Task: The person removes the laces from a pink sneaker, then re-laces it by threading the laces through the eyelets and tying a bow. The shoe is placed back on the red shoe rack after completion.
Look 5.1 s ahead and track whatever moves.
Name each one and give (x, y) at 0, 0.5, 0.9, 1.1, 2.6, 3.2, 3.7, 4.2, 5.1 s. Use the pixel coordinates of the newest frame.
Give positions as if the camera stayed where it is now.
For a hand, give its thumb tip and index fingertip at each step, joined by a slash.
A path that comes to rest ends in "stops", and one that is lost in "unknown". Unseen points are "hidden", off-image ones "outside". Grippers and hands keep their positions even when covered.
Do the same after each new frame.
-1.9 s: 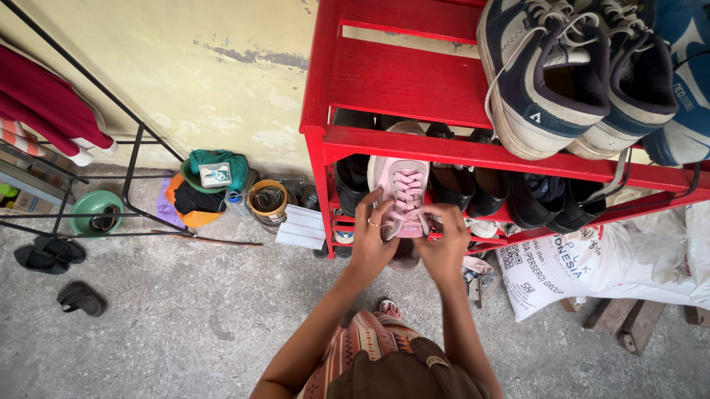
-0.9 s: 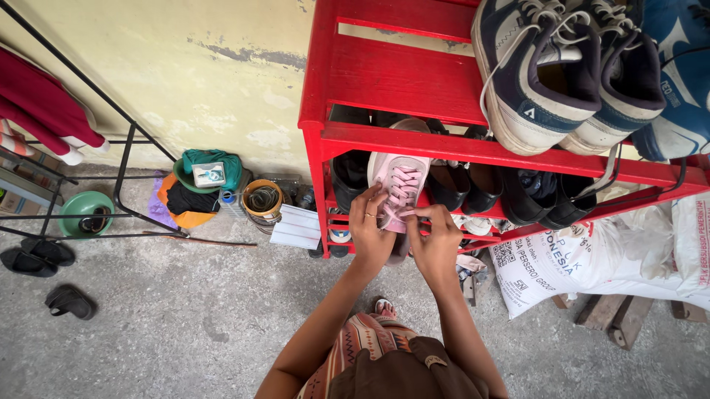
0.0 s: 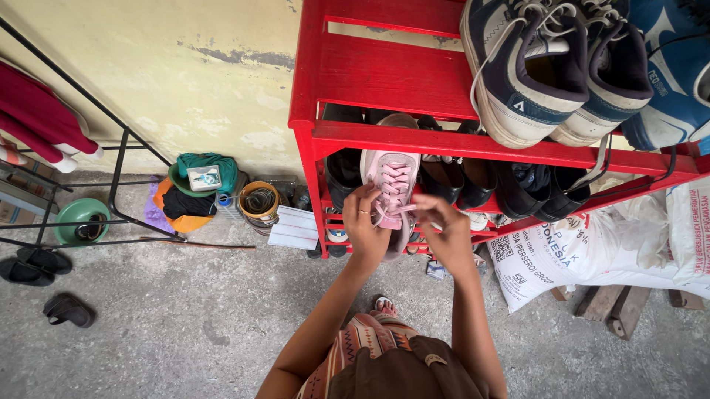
left hand: (392, 207)/(377, 191) (393, 209)/(380, 190) (391, 206)/(380, 192) (390, 209)/(381, 196) (388, 211)/(380, 203) (389, 212)/(378, 200) (389, 210)/(378, 196) (392, 210)/(379, 197) (383, 195)/(375, 184)
right hand: (423, 212)/(417, 196) (406, 190)/(409, 179) (392, 204)/(393, 194) (391, 203)/(396, 201) (386, 210)/(395, 207) (418, 198)/(418, 190) (403, 217)/(400, 200) (412, 215)/(408, 208) (396, 230)/(411, 212)

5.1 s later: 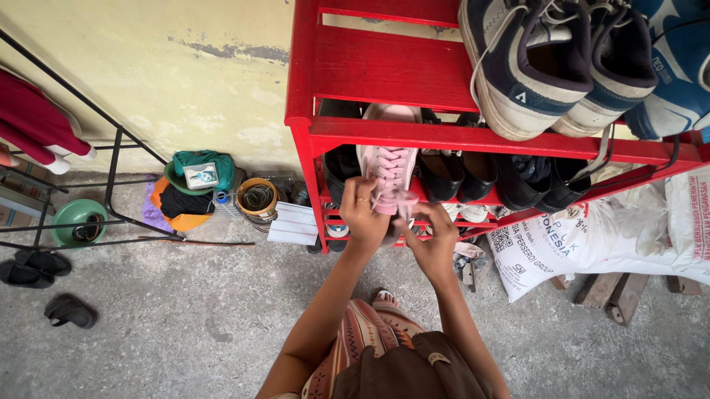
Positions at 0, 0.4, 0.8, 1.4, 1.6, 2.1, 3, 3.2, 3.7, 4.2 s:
pink shoelace: (390, 183) (392, 180) (391, 182) (397, 173) (401, 174) (406, 175) (403, 160) (398, 165) (388, 167) (386, 169)
left hand: (384, 190)/(376, 179) (389, 205)/(375, 184) (338, 206)/(339, 203) (386, 198)/(379, 184) (385, 200)/(383, 185) (378, 198)/(371, 185) (384, 177)/(378, 169) (386, 183)/(377, 178) (373, 179)/(373, 177) (370, 180)/(375, 176)
right hand: (398, 225)/(413, 207) (411, 207)/(421, 191) (421, 197)/(426, 189) (430, 199)/(431, 190) (439, 194)/(438, 194) (499, 212)/(503, 202) (435, 182)/(423, 167) (413, 179)/(407, 165) (385, 181)/(392, 176) (384, 182)/(391, 177)

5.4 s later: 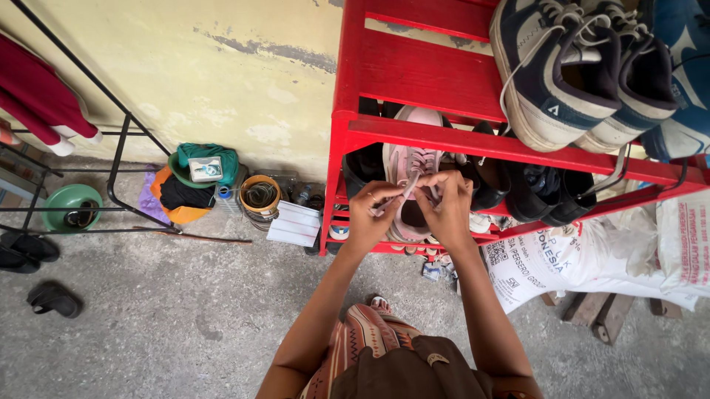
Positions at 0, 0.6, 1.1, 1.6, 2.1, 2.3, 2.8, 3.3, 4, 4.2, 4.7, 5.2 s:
left hand: (400, 198)/(400, 188) (400, 185)/(400, 179) (373, 176)/(373, 172) (286, 205)/(288, 199) (350, 202)/(346, 188) (387, 182)/(390, 172) (381, 188)/(375, 195) (385, 196)/(389, 202) (381, 188)/(380, 186) (375, 186)/(372, 185) (227, 190)/(244, 208) (413, 199)/(417, 175)
right hand: (414, 190)/(432, 182) (412, 187)/(427, 190) (409, 202)/(425, 179) (421, 203)/(447, 174) (421, 195)/(439, 179) (424, 194)/(441, 183) (429, 195)/(442, 182) (431, 199)/(436, 187) (434, 197)/(444, 188) stops

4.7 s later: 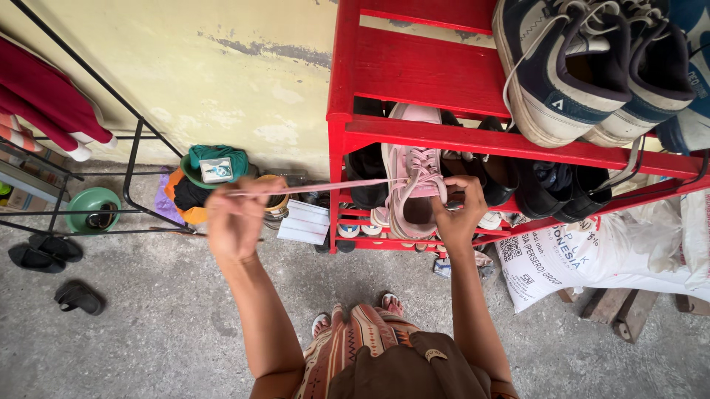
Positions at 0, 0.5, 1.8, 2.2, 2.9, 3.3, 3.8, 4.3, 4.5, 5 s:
pink shoelace: (412, 174) (421, 176) (416, 169) (416, 168) (419, 164) (420, 162) (422, 164) (420, 163) (416, 162) (418, 168)
left hand: (222, 194)/(239, 211) (411, 197)/(415, 174) (418, 191)/(418, 186) (422, 193)/(421, 183) (418, 191)/(421, 184) (419, 194)/(421, 183) (423, 193)/(424, 186) (421, 189)/(421, 189) (421, 192)/(425, 188) (425, 198)/(425, 196)
right hand: (438, 194)/(447, 183) (435, 195)/(443, 182) (436, 184)/(438, 183) (437, 187)/(438, 184) (434, 192)/(442, 180) (437, 195)/(445, 184) (442, 197)/(441, 183) (427, 202)/(434, 188) (428, 200)/(435, 188) (432, 205)/(440, 193)

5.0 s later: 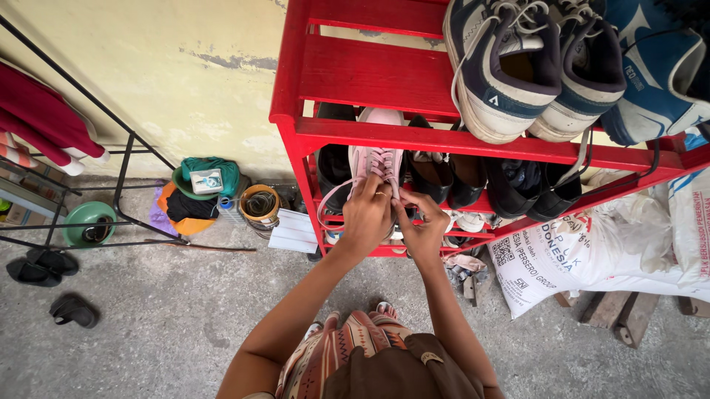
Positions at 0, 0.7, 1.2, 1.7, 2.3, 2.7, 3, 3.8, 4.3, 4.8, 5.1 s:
pink shoelace: (379, 166) (372, 175) (379, 178) (383, 179) (373, 171) (374, 174) (376, 177) (379, 185) (372, 184) stops
left hand: (388, 195)/(388, 194) (374, 197)/(369, 196) (359, 211)/(352, 170) (357, 217)/(343, 179) (342, 182)/(344, 173) (342, 189)/(344, 175) (361, 205)/(356, 183) (363, 208)/(358, 192) stops
right hand: (395, 202)/(401, 190) (389, 199)/(391, 189) (413, 187)/(410, 187) (502, 201)/(502, 184) (409, 186)/(410, 187) (412, 191)/(415, 194) (388, 207)/(397, 185) (394, 211)/(399, 190) (383, 207)/(391, 192) (386, 214)/(381, 201) (381, 207)/(387, 202)

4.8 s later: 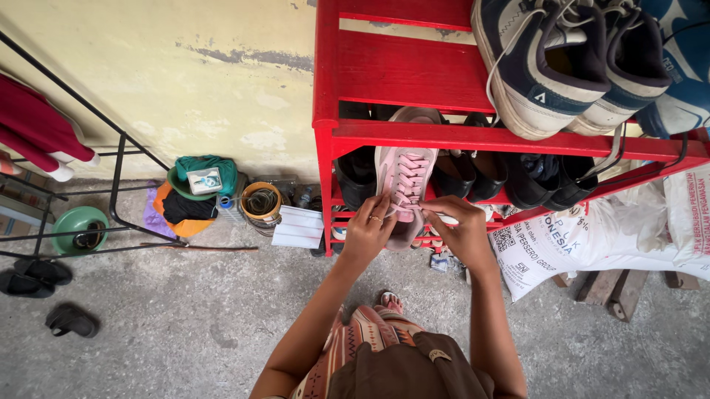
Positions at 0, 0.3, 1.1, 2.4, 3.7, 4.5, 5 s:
pink shoelace: (409, 191) (408, 185) (411, 182) (406, 181) (410, 157) (419, 172) (422, 177)
left hand: (391, 212)/(387, 197) (394, 209)/(389, 192) (397, 209)/(394, 197) (393, 201)/(376, 209) (350, 161)/(364, 162) (414, 184)/(421, 155) (412, 191)/(424, 154)
right hand: (427, 214)/(423, 201) (419, 207)/(426, 201) (417, 205)/(430, 192) (431, 205)/(429, 206) (489, 173)/(479, 188) (437, 177)/(437, 170) (412, 172)/(416, 162)

